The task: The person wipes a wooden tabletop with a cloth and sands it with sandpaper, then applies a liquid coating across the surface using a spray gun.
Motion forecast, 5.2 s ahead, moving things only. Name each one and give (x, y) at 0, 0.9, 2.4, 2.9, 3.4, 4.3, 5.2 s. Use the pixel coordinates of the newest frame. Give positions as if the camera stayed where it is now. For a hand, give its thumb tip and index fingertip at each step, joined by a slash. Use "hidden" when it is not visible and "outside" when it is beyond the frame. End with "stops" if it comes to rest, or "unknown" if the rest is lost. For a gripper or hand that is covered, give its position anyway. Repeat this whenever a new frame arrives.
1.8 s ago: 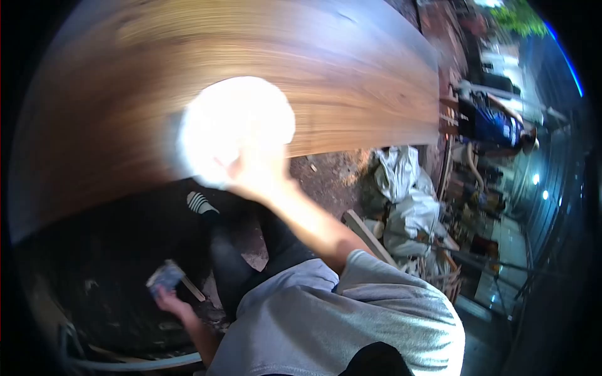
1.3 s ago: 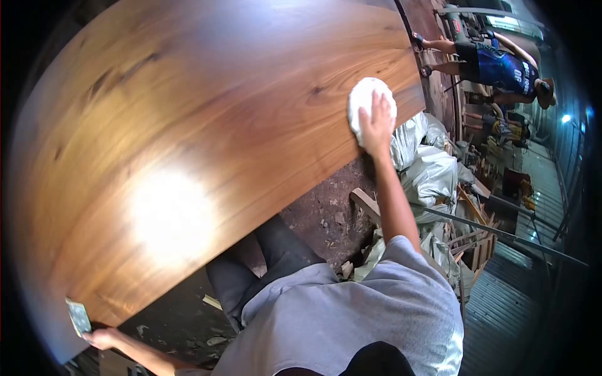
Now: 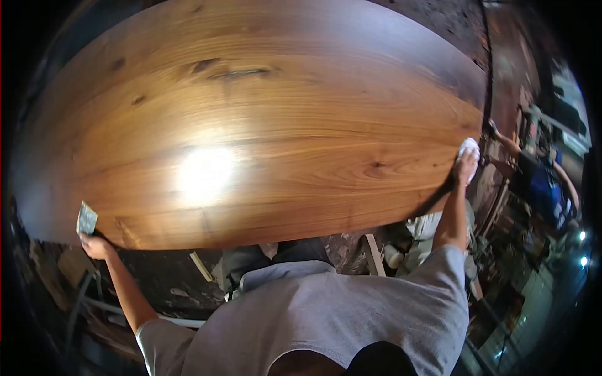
white cloth pad: (468, 157) (57, 188) (57, 116) (198, 81) (474, 114) (478, 109) (477, 71)
folded gray sandpaper: (87, 219) (96, 226) (74, 211) (75, 190) (76, 196) (75, 188) (77, 194)
left hand: (81, 233)/(84, 235) (89, 237)/(88, 222) (66, 226)/(68, 220) (64, 204)/(66, 194) (66, 204)/(67, 205) (68, 188)/(69, 193) (67, 204)/(67, 205)
right hand: (459, 149)/(469, 142) (57, 204)/(51, 193) (54, 138)/(49, 121) (188, 100)/(199, 67) (467, 99)/(478, 101) (471, 96)/(482, 102) (468, 59)/(478, 60)

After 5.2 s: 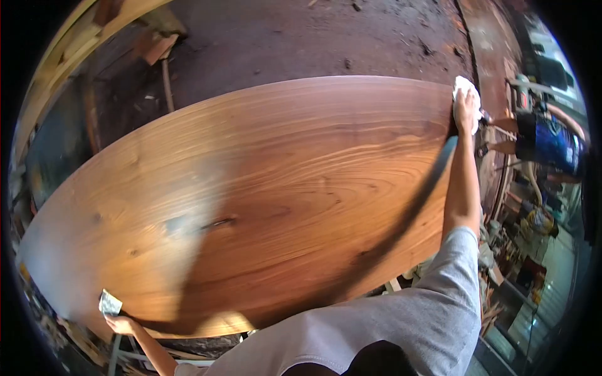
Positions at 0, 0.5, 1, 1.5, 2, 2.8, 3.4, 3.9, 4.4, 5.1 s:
white cloth pad: (467, 103) (127, 159) (35, 249) (60, 239) (58, 279) (478, 161) (188, 91) (96, 310) (74, 318) (56, 315)
folded gray sandpaper: (110, 303) (125, 313) (115, 336) (105, 335) (118, 330) (111, 315) (215, 344) (220, 351) (192, 363) (120, 349)
left hand: (105, 315)/(104, 313) (106, 325)/(104, 310) (106, 344)/(101, 330) (102, 341)/(96, 333) (104, 342)/(101, 328) (112, 330)/(109, 324) (209, 358)/(211, 354) (219, 357)/(224, 356) (190, 368)/(194, 365) (119, 358)/(122, 356)
right hand: (455, 92)/(467, 87) (126, 175)/(119, 134) (36, 263)/(28, 251) (67, 246)/(56, 231) (67, 295)/(56, 283) (460, 151)/(465, 142) (199, 105)/(187, 74) (101, 311)/(88, 305) (78, 321)/(69, 314) (55, 318)/(55, 312)

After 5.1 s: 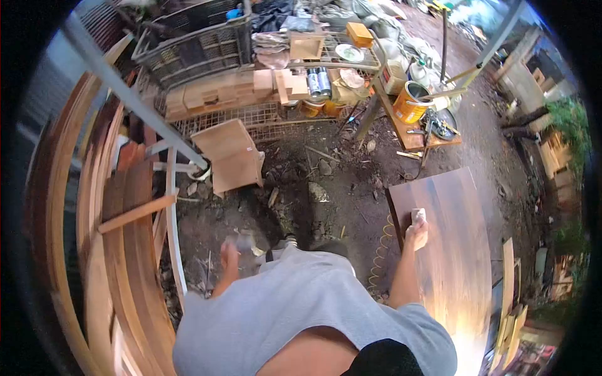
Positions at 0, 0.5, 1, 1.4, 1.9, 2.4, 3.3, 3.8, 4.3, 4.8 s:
white cloth pad: (419, 219) (436, 188) (390, 106) (345, 104) (285, 107) (340, 96) (413, 88) (403, 103) (426, 85) (432, 55)
folded gray sandpaper: (243, 243) (338, 66) (332, 50) stops
spray gun with plastic cup: (435, 111) (435, 111) (435, 111) (435, 111) (437, 112) (459, 132) (428, 115) (427, 132) (435, 129) (457, 120)
yellow coiled air hose: (382, 249) (382, 249) (382, 249) hidden hidden hidden (352, 200) (328, 237) (322, 240) (333, 232)
left hand: (233, 240)/(230, 242) (335, 62)/(336, 67) (389, 100)/(389, 110) (347, 96)/(349, 103) (285, 99)/(290, 105) (345, 93)/(347, 98) (414, 82)/(424, 89) (405, 101)/(413, 106) (418, 87)/(426, 101) (423, 50)/(447, 67)
right hand: (421, 218)/(421, 222) (451, 184)/(443, 186) (401, 107)/(394, 108) (428, 117)/(431, 119) (433, 120)/(434, 124) (443, 134)/(444, 139) (400, 116)/(402, 121) (381, 136)/(393, 141) (374, 126)/(389, 128) (388, 118)/(391, 123)

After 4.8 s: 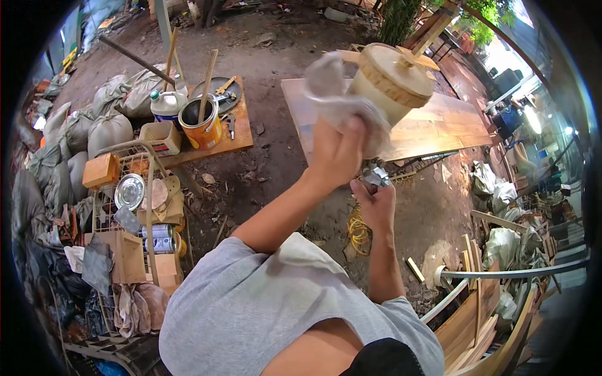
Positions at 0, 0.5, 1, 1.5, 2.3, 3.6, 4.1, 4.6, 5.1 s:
white cloth pad: (343, 99) (283, 78) (246, 96) (336, 143) (339, 190) (173, 272) (190, 263) (195, 267) (218, 254)
spray gun with plastic cup: (384, 113) (315, 101) (280, 111) (297, 159) (371, 176) (78, 84) (91, 61) (81, 84) (144, 105)
yellow coiled air hose: (358, 230) (364, 202) (355, 215) (353, 214) (391, 214) (214, 194) (213, 214) (211, 224) (245, 235)
left hand: (366, 116)/(358, 90) (276, 73)/(290, 66) (249, 80)/(265, 69) (307, 122)/(326, 144) (342, 188)/(336, 191) (176, 272)/(172, 271) (192, 265)/(191, 261) (197, 269)/(196, 265) (219, 259)/(216, 254)
right hand: (353, 183)/(359, 181) (319, 175)/(326, 151) (294, 179)/(299, 151) (305, 209)/(307, 184) (365, 212)/(362, 208) (89, 121)/(92, 125) (89, 105)/(91, 106) (85, 129)/(92, 126) (148, 160)/(148, 157)

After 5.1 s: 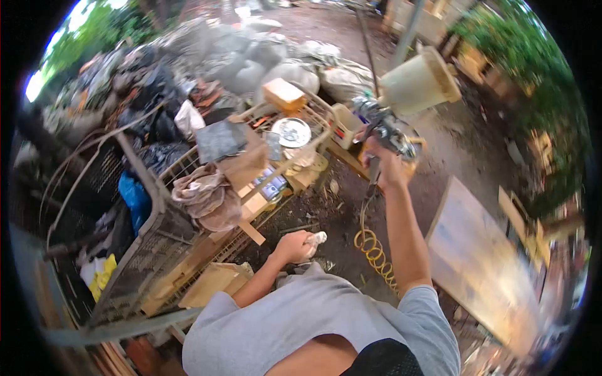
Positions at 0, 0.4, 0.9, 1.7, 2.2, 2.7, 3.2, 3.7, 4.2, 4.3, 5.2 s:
white cloth pad: (315, 242) (327, 278) (383, 326) outside outside outside (478, 375) outside stops
spray gun with plastic cup: (400, 105) (434, 307) outside hidden hidden hidden hidden outside outside stops
yellow coiled air hose: (374, 254) (433, 341) outside outside outside outside outside stops
left hand: (312, 245)/(312, 239) (335, 272)/(331, 271) (401, 316)/(391, 321) outside outside (481, 375)/(479, 375) (482, 372)/(481, 371) outside stops
right hand: (370, 139)/(366, 136) (407, 323)/(409, 314) outside unknown

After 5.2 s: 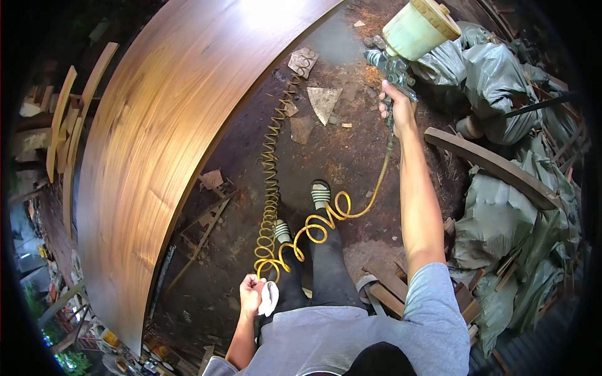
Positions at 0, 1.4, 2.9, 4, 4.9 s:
white cloth pad: (269, 298) (243, 334) (209, 357) (203, 373) (191, 372)
spray gun with plastic cup: (404, 55) (286, 221) (193, 330) (174, 355) (162, 368)
yellow coiled air hose: (277, 256) (236, 323) (200, 353) (192, 371) (179, 371)
left hand: (264, 279)/(259, 283) (239, 322)/(236, 324) (207, 349)/(205, 348) (200, 367)/(198, 367) (187, 367)/(186, 366)
right hand: (383, 82)/(383, 87) (276, 242)/(279, 242) (197, 333)/(201, 331) (180, 356)/(182, 354) (167, 368)/(169, 366)

